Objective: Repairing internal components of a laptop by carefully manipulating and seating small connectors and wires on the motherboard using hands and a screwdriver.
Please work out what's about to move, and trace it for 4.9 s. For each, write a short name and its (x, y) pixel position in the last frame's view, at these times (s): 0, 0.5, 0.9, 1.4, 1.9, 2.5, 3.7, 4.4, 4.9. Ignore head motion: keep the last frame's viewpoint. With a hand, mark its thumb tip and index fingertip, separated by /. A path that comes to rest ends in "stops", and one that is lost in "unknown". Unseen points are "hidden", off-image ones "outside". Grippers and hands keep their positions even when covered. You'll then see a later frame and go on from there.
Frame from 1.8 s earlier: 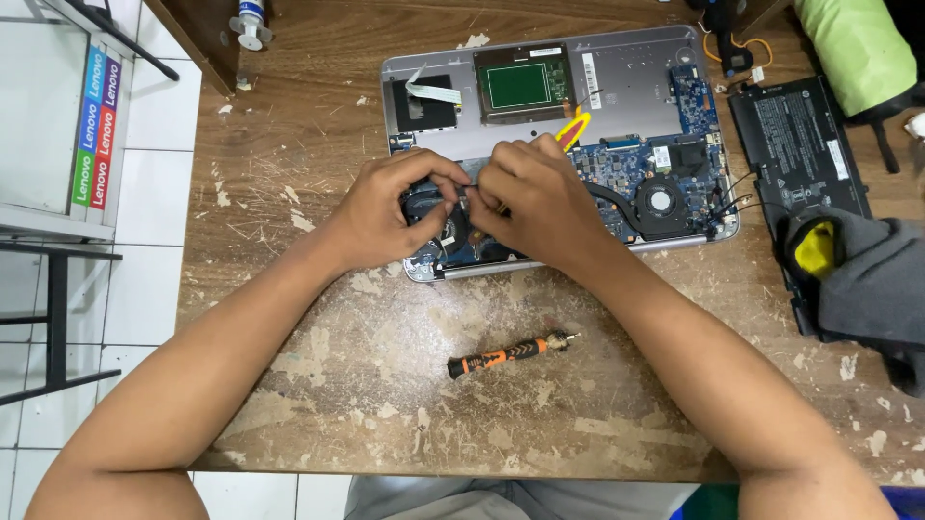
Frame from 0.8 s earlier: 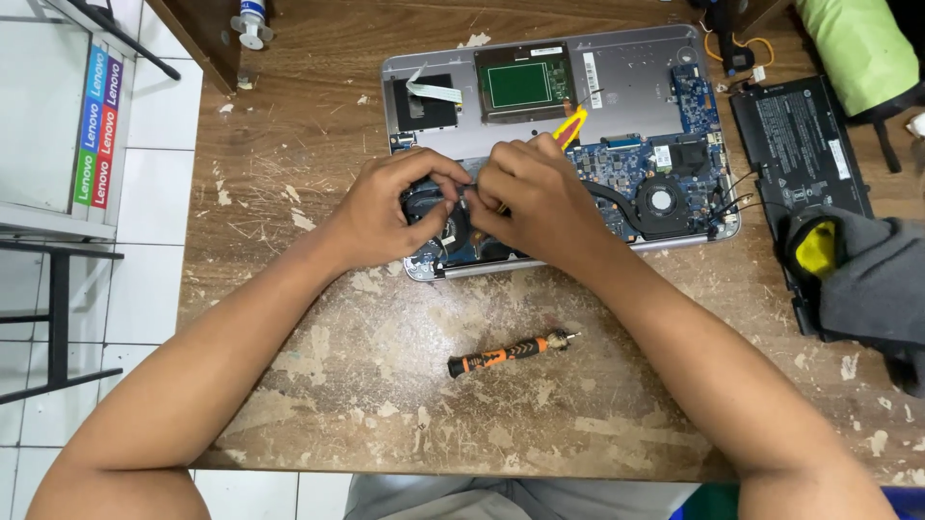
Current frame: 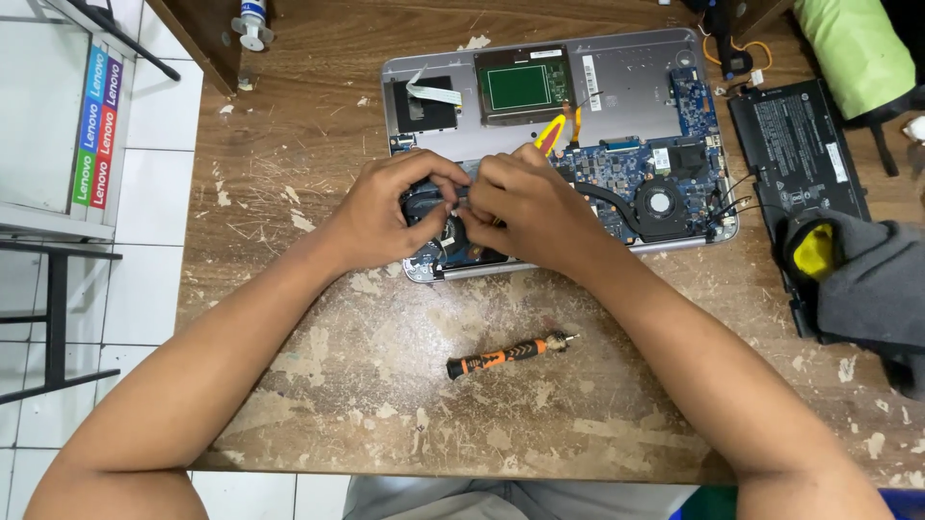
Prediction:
yellow and red toothbrush: (543, 143) (570, 137) (558, 137) (560, 138) (549, 143) (556, 142) (612, 212) (493, 253) (493, 253)
black cable with metal connector: (448, 237) (448, 237) (448, 237) (448, 237) (448, 237) (448, 237) (470, 238) (471, 243) (469, 247)
left hand: (448, 209)/(468, 188) (450, 208)/(468, 189) (448, 207)/(468, 189) (446, 209)/(467, 190) (444, 185)/(467, 182) (444, 203)/(432, 187) (456, 255)/(474, 193) (448, 259)/(480, 182) (446, 257)/(477, 185)
right hand: (464, 207)/(495, 223) (474, 178)/(503, 200) (467, 192)/(499, 214) (466, 193)/(502, 212) (464, 208)/(502, 224) (468, 201)/(500, 220) (518, 241)/(520, 241) (506, 256)/(510, 260) (506, 260)/(506, 258)

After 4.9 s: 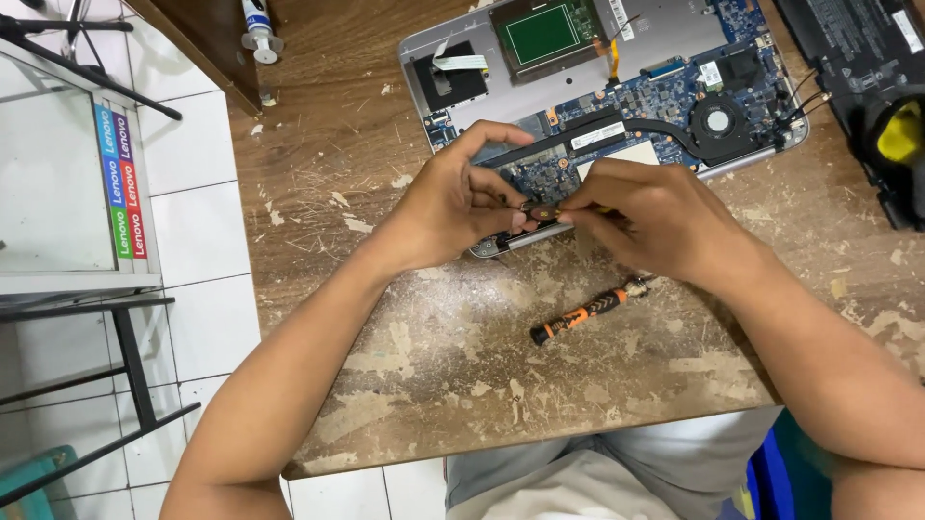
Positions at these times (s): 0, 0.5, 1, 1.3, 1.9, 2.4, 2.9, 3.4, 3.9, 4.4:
yellow and red toothbrush: (556, 214) (588, 216) (593, 215) (599, 213) (606, 226) (584, 225) (609, 209) (586, 226) (578, 221) (577, 226)
left hand: (509, 229)/(528, 147) (512, 230)/(534, 152) (511, 233)/(530, 149) (512, 234)/(531, 151) (529, 238)/(535, 166) (525, 233)/(535, 169) (520, 240)/(531, 166) (512, 234)/(530, 156) (518, 236)/(533, 155) (516, 241)/(537, 156)
right hand: (571, 219)/(572, 216) (562, 217)/(560, 218) (561, 217)/(561, 214) (566, 219)/(563, 215) (569, 226)/(570, 221) (546, 220)/(545, 218) (571, 198)/(569, 201) (551, 221)/(549, 221) (543, 222)/(543, 217) (542, 224)/(542, 217)

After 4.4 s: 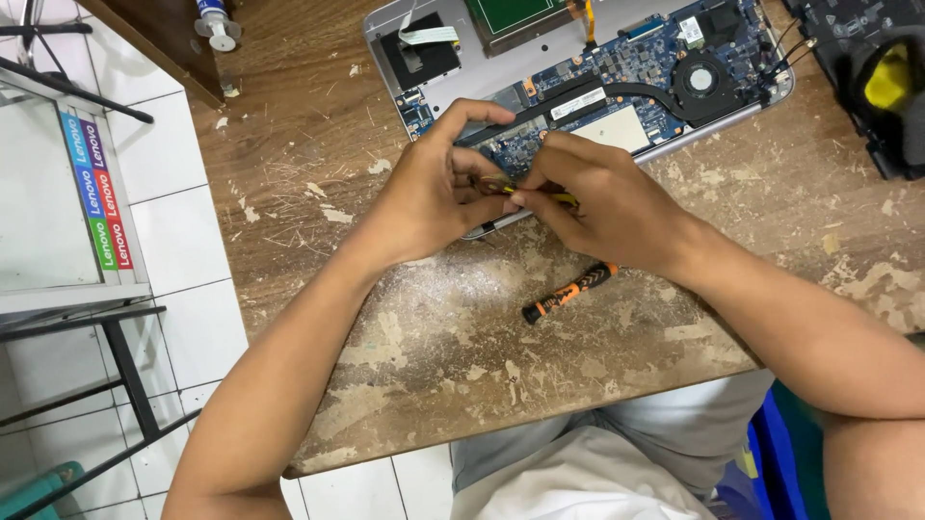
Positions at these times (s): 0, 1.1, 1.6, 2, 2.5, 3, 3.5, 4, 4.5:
yellow and red toothbrush: (564, 198) (574, 199) (581, 193) (607, 186) (590, 179) (593, 193) (595, 188) (584, 197) (587, 167)
left hand: (502, 219)/(516, 127) (508, 213)/(510, 131) (507, 216)/(513, 128) (511, 211)/(508, 126) (511, 216)/(513, 125) (507, 211)/(508, 121) (507, 211)/(507, 113) stops
right hand: (528, 199)/(527, 192) (529, 203)/(541, 204) (532, 202)/(547, 198) (558, 201)/(570, 201) (531, 176)/(544, 170) (550, 206)/(564, 207) (551, 203)/(565, 207) (539, 209)/(538, 201) (546, 168)/(556, 169)

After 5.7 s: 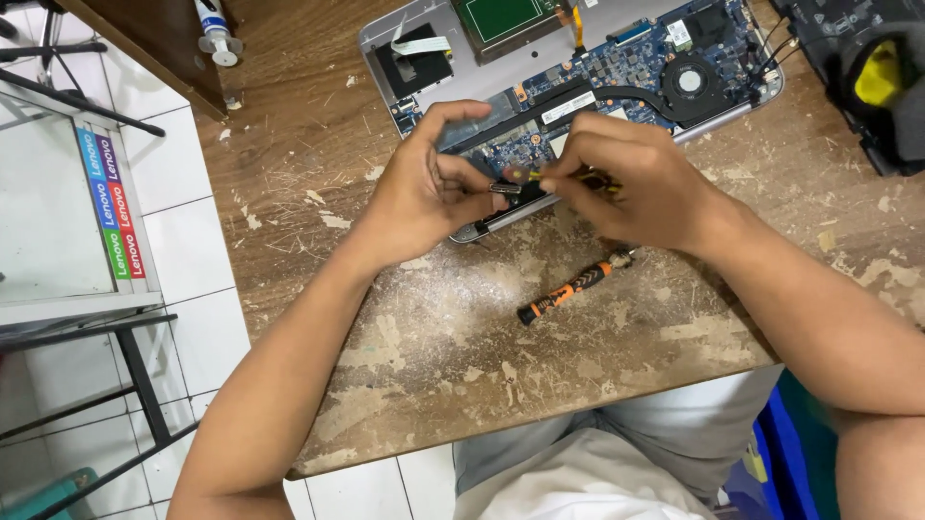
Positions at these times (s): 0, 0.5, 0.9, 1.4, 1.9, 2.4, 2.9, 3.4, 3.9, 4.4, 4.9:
yellow and red toothbrush: (591, 178) (584, 173) (581, 166) (574, 189) (580, 183) (574, 175) (574, 193) (576, 181) (573, 176) (568, 195) (582, 181)
right hand: (547, 181)/(561, 187) (547, 177)/(555, 182) (542, 165)/(560, 171) (534, 196)/(540, 196) (534, 184)/(545, 184) (539, 175)/(550, 178) (528, 200)/(530, 196) (535, 183)/(545, 189) (545, 177)/(547, 180) (533, 206)/(533, 201) (546, 187)/(549, 185)

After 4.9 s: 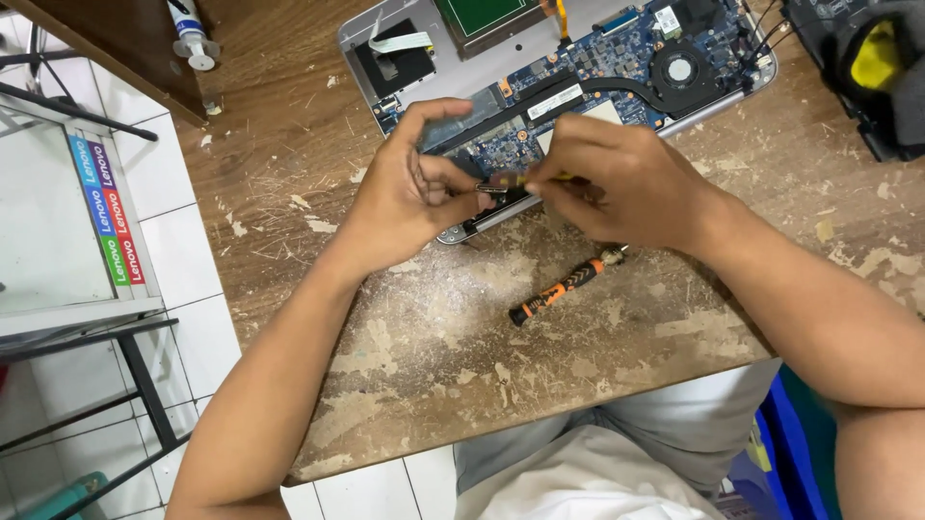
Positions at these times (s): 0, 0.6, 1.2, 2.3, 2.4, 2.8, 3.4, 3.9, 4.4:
yellow and red toothbrush: (569, 179) (572, 169) (562, 199) (561, 187) (561, 190) (551, 198) (515, 202) (517, 205) (552, 214)
black cable with metal connector: (493, 189) (492, 188) (492, 189) (496, 188) (494, 188) (489, 188) (483, 198) (481, 200) (477, 209)
left hand: (486, 210)/(474, 114) (487, 210)/(473, 114) (484, 209)/(473, 114) (485, 208)/(483, 122) (480, 207)/(483, 122) (477, 214)/(490, 134) (477, 216)/(495, 142) (471, 223)/(499, 165) (470, 234)/(496, 152)
right hand: (533, 186)/(536, 184) (536, 177)/(539, 174) (532, 213)/(532, 213) (532, 198)/(531, 191) (530, 199)/(533, 191) (526, 204)/(527, 196) (518, 206)/(523, 201) (517, 206)/(517, 212) (506, 209)/(503, 207)

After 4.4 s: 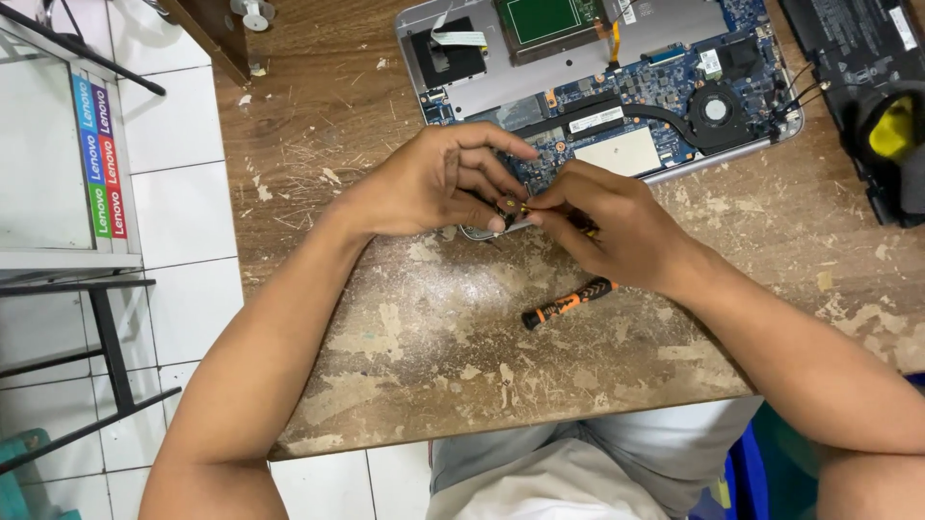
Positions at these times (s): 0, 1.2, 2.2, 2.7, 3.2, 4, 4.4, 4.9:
yellow and red toothbrush: (581, 225) (591, 217) (583, 218) (595, 211) (589, 208) (584, 207) (586, 206) (595, 209)
left hand: (500, 233)/(538, 157) (506, 232)/(532, 123) (508, 236)/(539, 111) (510, 235)/(538, 99) (514, 233)/(534, 85) stops
right hand: (536, 214)/(534, 211) (552, 222)/(550, 224) (542, 224)/(534, 214) (565, 220)/(556, 214) (550, 209)/(547, 206) (551, 211)/(541, 204) (554, 211)/(544, 207) (557, 210)/(556, 210)

